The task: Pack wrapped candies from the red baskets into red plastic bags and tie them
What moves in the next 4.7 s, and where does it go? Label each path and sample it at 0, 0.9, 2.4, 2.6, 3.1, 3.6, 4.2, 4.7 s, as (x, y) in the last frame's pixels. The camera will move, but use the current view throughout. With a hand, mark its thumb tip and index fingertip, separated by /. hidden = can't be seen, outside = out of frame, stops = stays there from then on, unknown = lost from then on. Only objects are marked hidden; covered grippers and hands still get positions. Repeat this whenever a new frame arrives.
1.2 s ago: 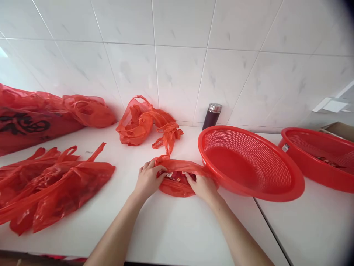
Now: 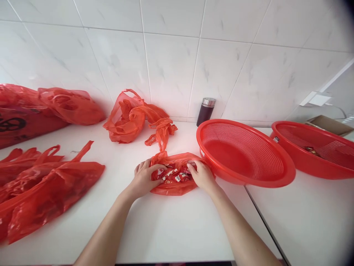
red plastic bag of candies: (175, 175) (174, 177) (178, 184) (179, 183) (180, 183) (178, 184) (173, 180) (173, 181)
left hand: (162, 179)/(166, 170) (165, 181)/(170, 171) (168, 194)/(171, 171) (170, 188)/(171, 181) (169, 185)/(172, 171) (168, 187)/(164, 158) (150, 173)/(159, 166) (152, 171)/(154, 163)
right hand: (189, 164)/(187, 162) (187, 163)/(186, 151) (184, 184)/(179, 168) (189, 179)/(182, 178) (196, 172)/(187, 166) (179, 172)/(170, 166) (177, 178)/(174, 170) (178, 178)/(176, 169)

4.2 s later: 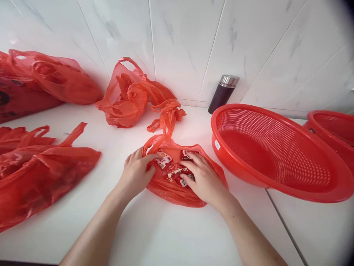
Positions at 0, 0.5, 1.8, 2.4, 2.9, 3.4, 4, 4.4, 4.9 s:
white and pink wrapped candy: (164, 160) (162, 159) (165, 161) (165, 161) (165, 161) (165, 162) (168, 167) stops
red and white patterned candy: (175, 172) (175, 172) (175, 172) (176, 168) (181, 166) (189, 161) (189, 156) (188, 156) (172, 157)
left hand: (151, 166)/(162, 157) (153, 163)/(157, 154) (166, 173)/(160, 153) (165, 177)/(160, 154) (166, 176)/(161, 153) (159, 170)/(163, 156) (165, 174)/(162, 163) (161, 168)/(164, 159) (152, 169)/(157, 166)
right hand: (184, 174)/(180, 164) (184, 174)/(183, 163) (184, 175)/(181, 168) (179, 171)/(178, 164) (191, 164)/(190, 165) (192, 166)/(191, 163) (198, 161)/(194, 160) (198, 159)/(191, 153) (196, 159)/(187, 152)

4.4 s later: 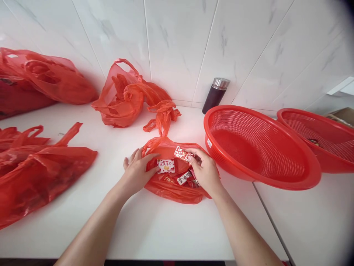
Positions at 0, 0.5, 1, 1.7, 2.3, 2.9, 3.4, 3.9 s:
red plastic bag of candies: (175, 173) (175, 174) (178, 176) (179, 177) (178, 177) (181, 177) (178, 177) (176, 184)
red candy with white label: (184, 178) (184, 178) (184, 178) (184, 178) (184, 178) (190, 177) (190, 164) hidden
red and white patterned candy: (183, 154) (167, 159) stops
left hand: (157, 165)/(160, 157) (149, 167)/(153, 164) (162, 166)/(160, 156) (164, 184)/(169, 160) (161, 182)/(163, 157) (166, 187)/(170, 178) (156, 157)/(157, 153) (148, 171)/(143, 153)
right hand: (191, 156)/(185, 151) (190, 156)/(181, 150) (196, 182)/(192, 170) (199, 160)/(194, 158) (192, 178)/(193, 170) (194, 184)/(189, 178) (196, 163)/(191, 157) (208, 187)/(196, 177)

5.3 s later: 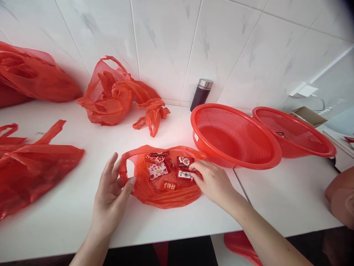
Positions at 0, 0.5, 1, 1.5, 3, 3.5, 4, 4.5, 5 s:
red plastic bag of candies: (165, 178) (165, 179) (164, 179) (161, 181) (169, 140) (174, 128) (159, 177) (159, 174) (170, 168)
red candy with gold lettering: (170, 185) (170, 187) (180, 173) hidden hidden hidden hidden hidden hidden
right hand: (195, 172)/(189, 171) (174, 188)/(177, 186) (187, 170)/(185, 173) (167, 155)/(164, 155) (233, 108)/(225, 104) (246, 65)/(241, 53) unknown

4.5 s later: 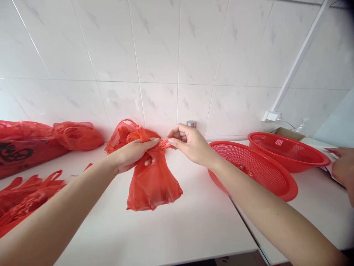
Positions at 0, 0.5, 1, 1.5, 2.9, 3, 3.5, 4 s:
red plastic bag of candies: (153, 180) (160, 181) (153, 198) (155, 195) (166, 186) (167, 185) (169, 187) (163, 185)
left hand: (162, 140)/(159, 153) (158, 162)/(161, 163) (157, 170)/(170, 164) (137, 189)/(134, 201) (153, 181)/(155, 183) (156, 173)/(156, 179) (168, 177)/(165, 175) (153, 167)/(155, 178)
right hand: (169, 143)/(168, 142) (164, 148)/(156, 149) (174, 161)/(169, 163) (180, 165)/(177, 167) (177, 170)/(177, 171) (178, 167)/(179, 170) (173, 178)/(176, 174) (184, 162)/(186, 170)

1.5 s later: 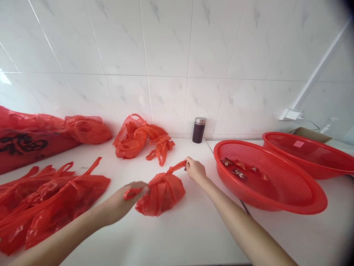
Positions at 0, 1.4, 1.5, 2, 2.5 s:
red plastic bag of candies: (161, 194) (171, 184) (172, 183) (175, 185) (169, 183)
left hand: (143, 187)/(140, 199) (158, 177)/(161, 180) (162, 170)/(162, 176) (174, 175)/(171, 173) (159, 164)/(160, 175)
right hand: (187, 164)/(183, 165) (183, 168)/(183, 169) (184, 165)/(186, 168) (180, 176)/(182, 172) (192, 161)/(193, 169)

